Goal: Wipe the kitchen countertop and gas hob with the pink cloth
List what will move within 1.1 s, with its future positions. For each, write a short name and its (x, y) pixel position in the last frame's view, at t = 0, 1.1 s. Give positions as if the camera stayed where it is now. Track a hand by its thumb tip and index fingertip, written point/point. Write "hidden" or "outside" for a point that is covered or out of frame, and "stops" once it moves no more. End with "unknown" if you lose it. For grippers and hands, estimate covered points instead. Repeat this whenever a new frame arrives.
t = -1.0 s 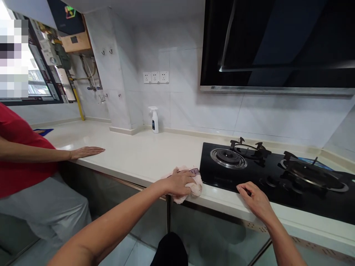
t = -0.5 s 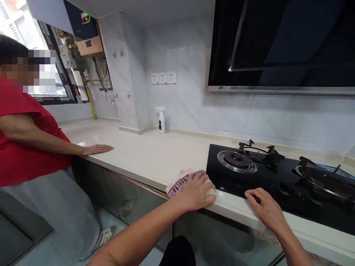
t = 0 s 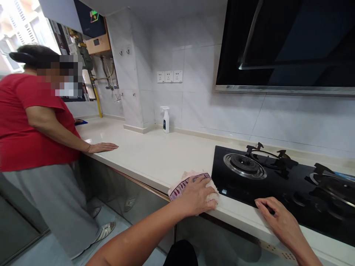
pink cloth: (192, 188) (163, 180)
left hand: (216, 203)/(215, 196) (179, 182)/(178, 176)

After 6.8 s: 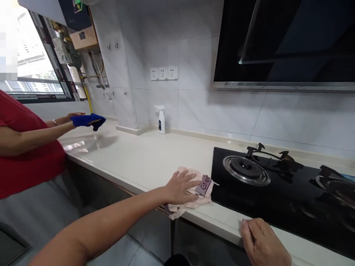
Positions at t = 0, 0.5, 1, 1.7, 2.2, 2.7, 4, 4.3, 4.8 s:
pink cloth: (191, 191) (189, 168) (136, 159) (196, 189) (194, 207) (130, 173) (201, 200) (282, 236) outside
left hand: (198, 198)/(201, 181) (195, 166)/(195, 158) (141, 156)/(138, 152) (207, 191)/(204, 178) (188, 220)/(196, 202) (129, 167)/(129, 163) (179, 194)/(184, 188) (187, 183)/(188, 179) (189, 184)/(188, 180)

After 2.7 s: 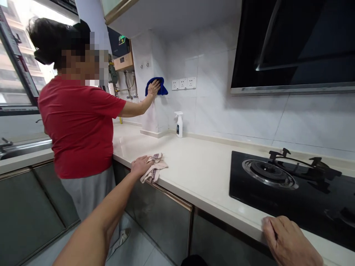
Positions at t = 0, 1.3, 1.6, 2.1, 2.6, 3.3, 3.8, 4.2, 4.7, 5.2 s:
pink cloth: (153, 167) (220, 194) (312, 238) hidden outside (291, 182) (311, 183) (267, 182) (234, 183) (321, 225)
left hand: (153, 161)/(153, 159) (199, 185)/(204, 180) (206, 178)/(206, 175) (207, 180)/(206, 177) (207, 180)/(206, 177) (208, 181)/(206, 177) (208, 180)/(208, 178) stops
right hand: (270, 226)/(266, 228) (210, 212)/(213, 193) (302, 237)/(305, 230) unknown

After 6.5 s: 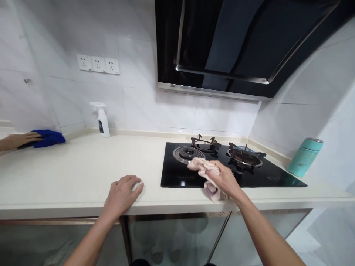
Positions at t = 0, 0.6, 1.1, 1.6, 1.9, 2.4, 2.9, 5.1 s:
pink cloth: (207, 177) (159, 189) (235, 189) (278, 185) (245, 184) (199, 166) (215, 159) hidden
right hand: (206, 172)/(204, 167) (152, 201)/(152, 192) (236, 188)/(236, 189) (277, 182)/(278, 178) (235, 182)/(242, 180) (200, 158)/(199, 158) (209, 156)/(213, 155) unknown

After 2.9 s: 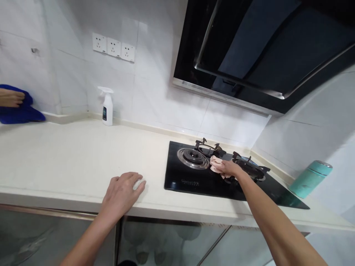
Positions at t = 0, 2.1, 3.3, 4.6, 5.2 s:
pink cloth: (219, 166) hidden (172, 226) (83, 220) (102, 215)
left hand: (142, 182)/(142, 179) (144, 181)/(141, 180) (182, 241)/(182, 198) (87, 221)/(97, 188) (115, 221)/(116, 196)

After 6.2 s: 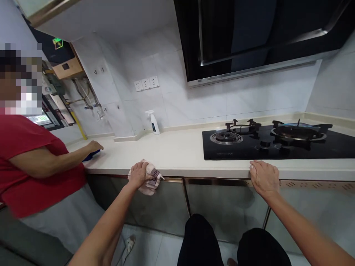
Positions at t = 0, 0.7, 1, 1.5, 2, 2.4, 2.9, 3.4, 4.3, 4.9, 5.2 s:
pink cloth: (147, 178) (212, 179) (193, 179) (144, 179) (156, 179) (154, 162) (158, 167) (188, 154) (178, 157) (173, 169) (159, 167)
left hand: (151, 177)/(148, 165) (224, 182)/(217, 167) (199, 182)/(195, 166) (145, 177)/(147, 165) (158, 179)/(164, 167) (154, 155)/(151, 145) (165, 159)/(157, 155) (197, 145)/(193, 144) (185, 148)/(183, 146) (178, 161)/(178, 156) (163, 160)/(161, 157)

